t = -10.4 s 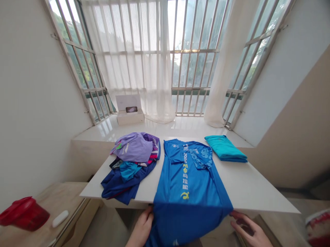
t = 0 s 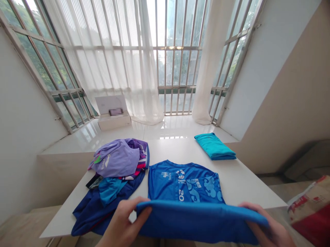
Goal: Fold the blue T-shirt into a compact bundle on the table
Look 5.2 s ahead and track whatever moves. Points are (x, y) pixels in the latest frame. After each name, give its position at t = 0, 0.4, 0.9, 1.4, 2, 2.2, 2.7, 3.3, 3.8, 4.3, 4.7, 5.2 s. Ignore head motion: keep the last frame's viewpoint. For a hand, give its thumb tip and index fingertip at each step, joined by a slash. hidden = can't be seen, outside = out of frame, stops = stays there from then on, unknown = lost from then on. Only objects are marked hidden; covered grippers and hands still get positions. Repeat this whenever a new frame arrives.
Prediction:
blue T-shirt: (190, 202) (187, 192) (186, 190) (183, 182) (183, 177) (178, 170) (173, 165) (173, 166) (173, 164) stops
left hand: (151, 196)/(151, 200) (157, 166)/(155, 172) (153, 163)/(153, 159) (171, 188)/(170, 170) (179, 188)/(182, 173) (176, 179)/(176, 166) (173, 178)/(172, 165) (156, 191)/(159, 184) (161, 169)/(163, 170) (164, 174)/(163, 174) (166, 196)/(167, 191) (165, 180)/(164, 180)
right hand: (238, 206)/(232, 200) (208, 171)/(208, 175) (209, 170)/(210, 167) (187, 182)/(191, 170) (179, 187)/(184, 174) (176, 179)/(178, 166) (174, 177)/(175, 166) (176, 176)/(176, 166) (166, 178)/(166, 172) (166, 166)/(173, 172) (167, 165)/(174, 171) (168, 164)/(171, 169)

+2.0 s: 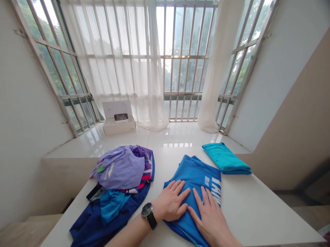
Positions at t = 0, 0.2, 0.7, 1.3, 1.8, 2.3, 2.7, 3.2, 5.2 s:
blue T-shirt: (192, 193) (187, 185) (181, 178) (181, 180) (181, 178) (181, 179) (182, 179) (181, 177) (204, 196)
left hand: (189, 207)/(191, 189) (185, 196)/(184, 180) (181, 193)/(180, 178) (162, 209)/(165, 200) (168, 182)/(170, 184) (172, 189)/(170, 189) (174, 217)/(175, 211) (173, 195)/(171, 196) (190, 193)/(180, 185)
right hand: (188, 205)/(193, 189) (184, 195)/(186, 179) (182, 192)/(182, 179) (184, 192)/(184, 179) (174, 195)/(174, 187) (174, 180)/(181, 187) (175, 178)/(182, 185) (176, 178)/(179, 183) (212, 226)/(211, 218)

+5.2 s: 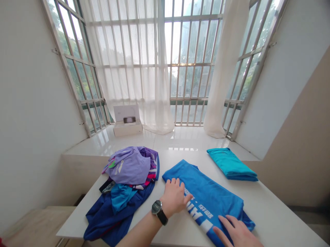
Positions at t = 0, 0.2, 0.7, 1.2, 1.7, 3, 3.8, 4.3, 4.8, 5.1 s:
blue T-shirt: (206, 198) (196, 190) (184, 183) (182, 181) (183, 183) (183, 182) (185, 181) stops
left hand: (193, 193)/(184, 186) (183, 181)/(180, 172) (183, 191)/(181, 176) (189, 193)/(189, 180) (192, 184)/(193, 193) (190, 219)/(199, 199) (165, 207)/(168, 207) (166, 205)/(168, 208) (170, 212)/(171, 205) (173, 209)/(175, 211)
right hand: (214, 227)/(213, 220) (196, 227)/(196, 212) (203, 211)/(200, 198) (204, 198)/(200, 192) (202, 187)/(201, 181) (205, 209)/(200, 205) (175, 209)/(170, 207) (172, 203)/(171, 207) (190, 206)/(184, 202) (193, 215)/(187, 215)

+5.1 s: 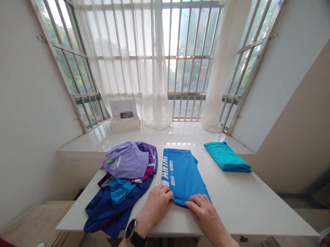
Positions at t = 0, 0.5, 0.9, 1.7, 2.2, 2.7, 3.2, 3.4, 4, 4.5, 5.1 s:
blue T-shirt: (184, 176) (182, 179) (185, 195) (184, 168) (183, 170) (183, 171) (182, 169) (181, 168) (188, 175) (188, 184) (183, 173)
left hand: (171, 201)/(173, 202) (184, 213)/(184, 190) (179, 239)/(185, 215) (171, 175)/(170, 179) (170, 172)/(165, 177) (168, 173)/(165, 175) (166, 172)/(167, 169) (166, 172)/(167, 174) (170, 174)/(171, 170) (182, 194)/(177, 196) (174, 196)/(175, 189)
right hand: (189, 205)/(185, 206) (187, 216)/(185, 192) (201, 237)/(194, 216) (197, 180)/(195, 179) (195, 175)/(198, 178) (197, 177)/(200, 177) (193, 182)/(192, 180) (193, 183)/(192, 183) (195, 184)/(194, 182) (203, 185)/(203, 183) (190, 190)/(188, 179)

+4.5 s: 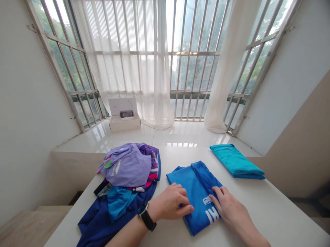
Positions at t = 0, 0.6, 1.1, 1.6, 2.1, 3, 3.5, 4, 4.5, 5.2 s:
blue T-shirt: (197, 193) (191, 180) (190, 180) (189, 178) (192, 181) (191, 182) (192, 183) (193, 184) (192, 187) (193, 188)
left hand: (192, 207)/(185, 209) (182, 208)/(183, 199) (177, 189)/(178, 189) (180, 197)/(175, 189) (176, 184)/(172, 187) (175, 183)/(171, 186) (174, 183)/(171, 188) (174, 181)/(174, 181) (182, 188)/(181, 181) (184, 199)/(183, 180)
right hand: (213, 194)/(212, 191) (199, 201)/(196, 186) (201, 204)/(198, 192) (207, 193)/(203, 189) (207, 187)/(208, 188) (210, 183)/(211, 182) (211, 185)/(213, 187) (209, 185)/(214, 193) (192, 222)/(189, 211) (191, 210)/(186, 207)

